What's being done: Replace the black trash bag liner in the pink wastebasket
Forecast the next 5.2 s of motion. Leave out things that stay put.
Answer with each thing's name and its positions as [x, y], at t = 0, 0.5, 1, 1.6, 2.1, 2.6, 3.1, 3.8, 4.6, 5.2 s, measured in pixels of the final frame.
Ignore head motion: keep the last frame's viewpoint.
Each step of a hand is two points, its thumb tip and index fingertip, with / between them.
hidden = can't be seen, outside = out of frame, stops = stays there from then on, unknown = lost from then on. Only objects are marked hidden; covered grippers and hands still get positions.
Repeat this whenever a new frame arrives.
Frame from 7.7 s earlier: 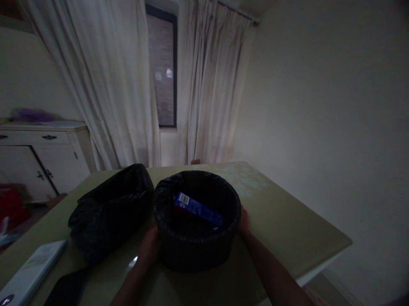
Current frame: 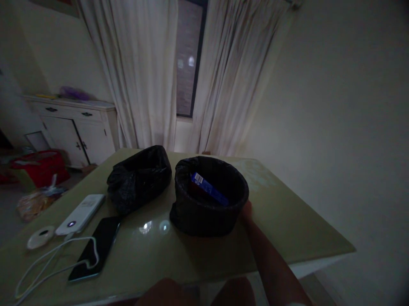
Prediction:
black trash bag with a blue box inside: [210, 197] [207, 196] [208, 194] [210, 195] [214, 196] [211, 183] [215, 192] [218, 191] [218, 190] [215, 190]
right hand: [239, 199]/[236, 197] [239, 194]/[234, 202] [257, 202]/[250, 201] [247, 199]/[246, 191] [246, 174]/[246, 166] [215, 146]/[213, 128] [286, 172]/[278, 162] [300, 180]/[306, 174] [303, 170]/[308, 161] [207, 181]/[202, 176]

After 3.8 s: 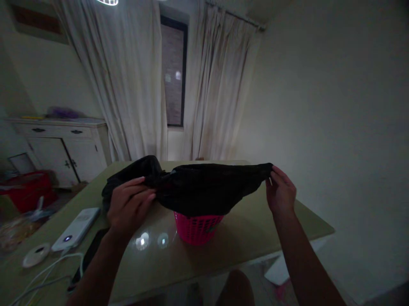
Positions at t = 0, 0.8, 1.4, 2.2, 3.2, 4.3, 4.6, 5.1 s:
black trash bag with a blue box inside: [203, 189] [201, 187] [201, 189] [205, 184] [199, 192] [197, 193] [188, 188] [183, 192]
left hand: [151, 193]/[152, 193] [150, 178]/[153, 186] unknown
right hand: [269, 172]/[274, 167] [269, 164]/[273, 156] [191, 180]/[187, 177] [242, 184]/[236, 160] [194, 191]/[189, 178] [193, 176]/[193, 170] [218, 196]/[213, 197] [192, 204]/[189, 191]

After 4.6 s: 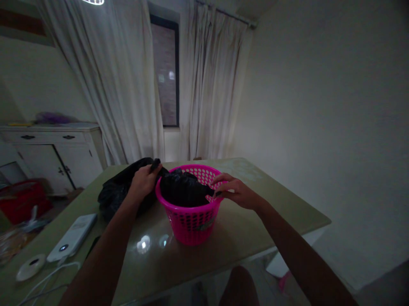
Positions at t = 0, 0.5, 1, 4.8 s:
black trash bag with a blue box inside: [185, 189] [180, 192] [241, 126] [249, 199]
empty black trash bag: [120, 191] [120, 191] [120, 191] [193, 189]
left hand: [164, 166]/[159, 176] [184, 207]/[184, 214] [182, 208]/[187, 206] [163, 212]/[166, 199]
right hand: [215, 195]/[211, 196] [190, 204]/[186, 192] [255, 135]/[257, 132] unknown

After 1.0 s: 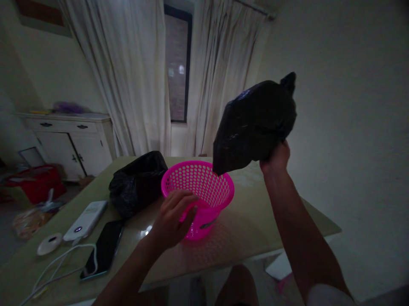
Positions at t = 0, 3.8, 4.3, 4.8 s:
black trash bag with a blue box inside: [256, 124] [256, 199] stops
empty black trash bag: [137, 183] [201, 185] [200, 190] [196, 189]
left hand: [192, 203]/[197, 202] [171, 205]/[173, 193] [171, 196]/[170, 185] [175, 194]/[176, 194]

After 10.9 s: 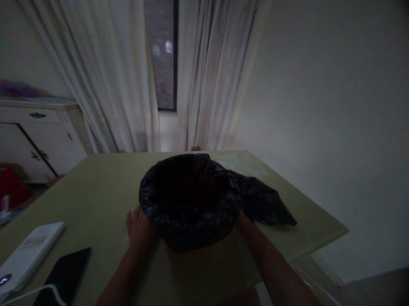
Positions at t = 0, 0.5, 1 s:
left hand: [153, 219]/[152, 207] [146, 215]/[142, 224] [149, 214]/[142, 227]

